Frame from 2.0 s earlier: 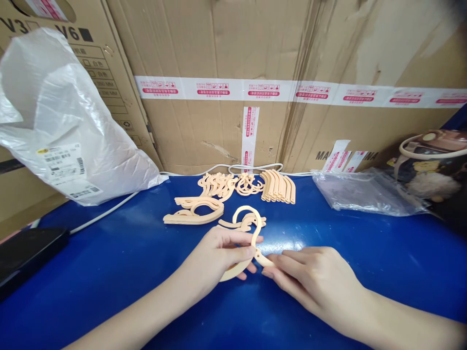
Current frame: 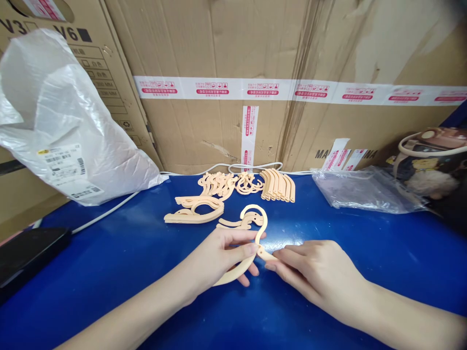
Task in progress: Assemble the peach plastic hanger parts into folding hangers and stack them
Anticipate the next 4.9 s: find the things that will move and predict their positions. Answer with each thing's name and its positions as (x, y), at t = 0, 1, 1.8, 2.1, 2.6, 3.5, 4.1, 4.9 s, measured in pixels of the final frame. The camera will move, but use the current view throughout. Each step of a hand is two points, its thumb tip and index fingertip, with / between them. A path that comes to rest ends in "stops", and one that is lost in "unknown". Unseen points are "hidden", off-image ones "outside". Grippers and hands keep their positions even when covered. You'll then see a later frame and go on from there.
peach folding hanger: (258, 249) (258, 247) (289, 235) (285, 229) (286, 227) (295, 220) (292, 223) (286, 233)
small peach hanger clip: (241, 227) (241, 227) (241, 227) (246, 227) (254, 227) (250, 236) (255, 249) (255, 259)
left hand: (269, 247)/(270, 239) (264, 255)/(249, 268) (266, 271)/(271, 263) (261, 258)/(266, 226) (233, 240)/(255, 224) (251, 239)/(248, 251) (261, 254)/(250, 265) (261, 258)/(245, 261)
right hand: (273, 262)/(281, 275) (279, 249)/(280, 239) (289, 221)/(285, 226) (291, 218)/(289, 223) (290, 221)/(286, 222) (278, 247)/(271, 240) (277, 256)/(267, 246) (275, 261)/(277, 266)

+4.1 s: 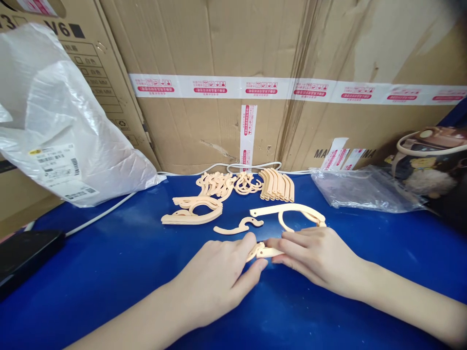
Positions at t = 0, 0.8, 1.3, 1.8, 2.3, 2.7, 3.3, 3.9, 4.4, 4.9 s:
peach folding hanger: (292, 224) (286, 234) (286, 234) (277, 226) (276, 238) (276, 246) (281, 239) (288, 240) (286, 239) (284, 238)
small peach hanger clip: (254, 251) (254, 261) (252, 264) (246, 266) (241, 268) (237, 270) (253, 227) (257, 243) (260, 249) hidden
left hand: (260, 256)/(249, 267) (260, 260)/(243, 263) (262, 262)/(243, 267) (255, 261)/(245, 265) (250, 263)/(239, 268) (235, 267)/(239, 272) (229, 241)/(244, 258) (230, 249)/(249, 263) (259, 282)/(249, 269) (249, 264)/(254, 271)
right hand: (276, 258)/(266, 248) (275, 263)/(276, 267) (276, 263)/(274, 264) (279, 257)/(275, 247) (288, 224)/(279, 229) (284, 232)/(273, 235) (290, 220)/(278, 220) (290, 213)/(284, 213) (287, 215)/(283, 215) (285, 220)/(279, 220)

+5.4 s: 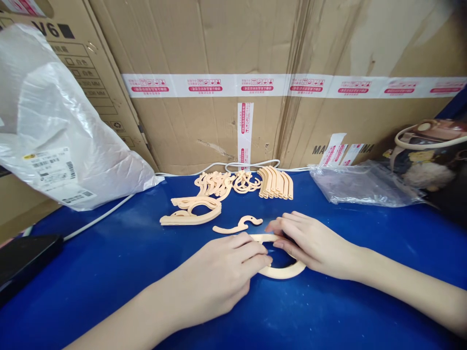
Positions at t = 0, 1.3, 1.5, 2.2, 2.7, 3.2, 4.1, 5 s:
peach folding hanger: (279, 255) (237, 254) (238, 251) (242, 264) (250, 247) (255, 246) stops
small peach hanger clip: (239, 227) (283, 212) (282, 220) (280, 220) (275, 233) (282, 238) (282, 244) (281, 246)
left hand: (250, 272)/(274, 268) (235, 240)/(240, 242) (234, 237)/(239, 239) (264, 292)/(261, 265) (260, 257)/(250, 262) (260, 257)/(261, 258) (260, 260)/(258, 264) (260, 261)/(258, 266)
right hand: (276, 240)/(269, 237) (298, 196)/(296, 194) (293, 201)/(290, 200) (275, 230)/(264, 210) (276, 234)/(284, 248) (277, 248)/(276, 252) (281, 249)/(281, 248) (280, 250)/(280, 251)

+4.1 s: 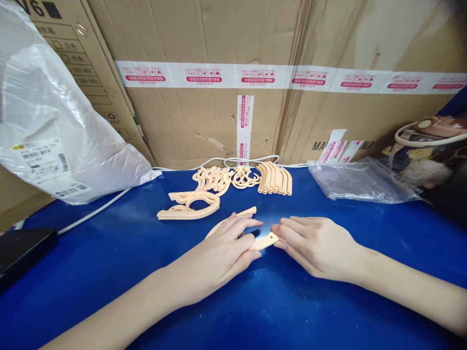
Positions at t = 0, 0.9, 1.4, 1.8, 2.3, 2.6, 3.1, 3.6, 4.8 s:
peach folding hanger: (255, 242) (255, 244) (256, 245) (255, 247) (255, 248) (260, 251) (255, 261) (251, 258) (262, 244)
small peach hanger clip: (280, 238) (280, 240) (284, 244) (285, 244) (286, 245) (288, 246) (285, 253) (275, 248) (274, 244)
left hand: (259, 254)/(256, 258) (258, 256)/(256, 260) (259, 256)/(257, 261) (260, 258)/(258, 262) (258, 259)/(255, 264) (256, 253)/(255, 259) (253, 269)/(261, 239) (248, 250)/(256, 231) (238, 251)/(267, 229)
right hand: (279, 243)/(279, 242) (278, 245)/(278, 245) (278, 245)/(275, 243) (278, 248)/(273, 244) (278, 248)/(275, 251) (281, 255)/(280, 252) (293, 279)/(286, 281) (285, 275)/(289, 269) (276, 244)/(268, 241)

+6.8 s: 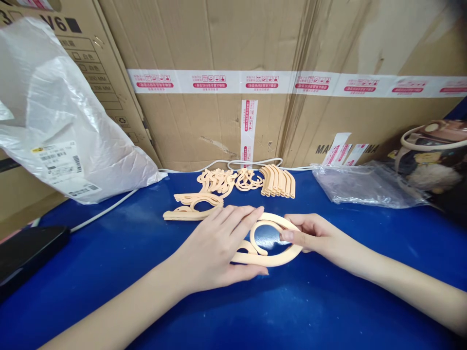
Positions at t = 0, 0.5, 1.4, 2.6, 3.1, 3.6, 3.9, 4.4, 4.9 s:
peach folding hanger: (264, 239) (204, 186) (199, 200) (195, 202) stops
pair of curved peach hanger arms: (290, 182) (290, 182) (290, 182) (290, 182) (290, 182) (290, 182) (290, 182) (291, 181) (306, 187)
left hand: (268, 274)/(266, 212) (207, 199)/(206, 173) (199, 211)/(201, 186) (187, 188)/(187, 177) (180, 194)/(180, 193) (230, 220)/(237, 200) (244, 242)/(254, 227) stops
right hand: (280, 230)/(285, 244) (277, 251)/(262, 230) (278, 252)/(262, 229) (278, 252)/(262, 229) (277, 253)/(261, 230) (277, 251)/(262, 226) (275, 253)/(263, 226) (294, 183)/(288, 183) (304, 188)/(307, 184)

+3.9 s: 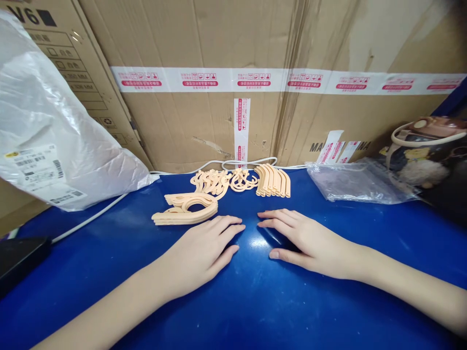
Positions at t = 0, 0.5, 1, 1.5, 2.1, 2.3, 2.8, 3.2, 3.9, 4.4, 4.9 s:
pair of curved peach hanger arms: (285, 181) (285, 181) (300, 186) (260, 272) (264, 288) (265, 287) (266, 283) stops
peach hanger hook: hidden hidden hidden (235, 183) (233, 183) (231, 181) (230, 178) (227, 237) (223, 236) (221, 237) (222, 240)
pair of small peach hanger clips: hidden hidden hidden (194, 182) (194, 182) (194, 182) (194, 182) (196, 182) (197, 181) (195, 183) (185, 164)
left hand: (237, 246)/(249, 230) (236, 247)/(247, 231) (235, 247)/(246, 231) (247, 287)/(245, 271) (247, 303)/(230, 285) (246, 304)/(229, 285) (250, 302)/(230, 285) (213, 186)/(200, 197) (204, 179)/(189, 183) (196, 179)/(193, 179) (193, 155)/(190, 155)
right hand: (270, 257)/(257, 229) (288, 182)/(283, 183) (299, 187)/(302, 183) (275, 279)/(276, 271) (237, 190)/(241, 187) (237, 189)/(241, 189) (235, 194)/(238, 192) (238, 258)/(242, 253) (228, 262)/(236, 252) (227, 262)/(235, 253) (230, 234)/(235, 243)

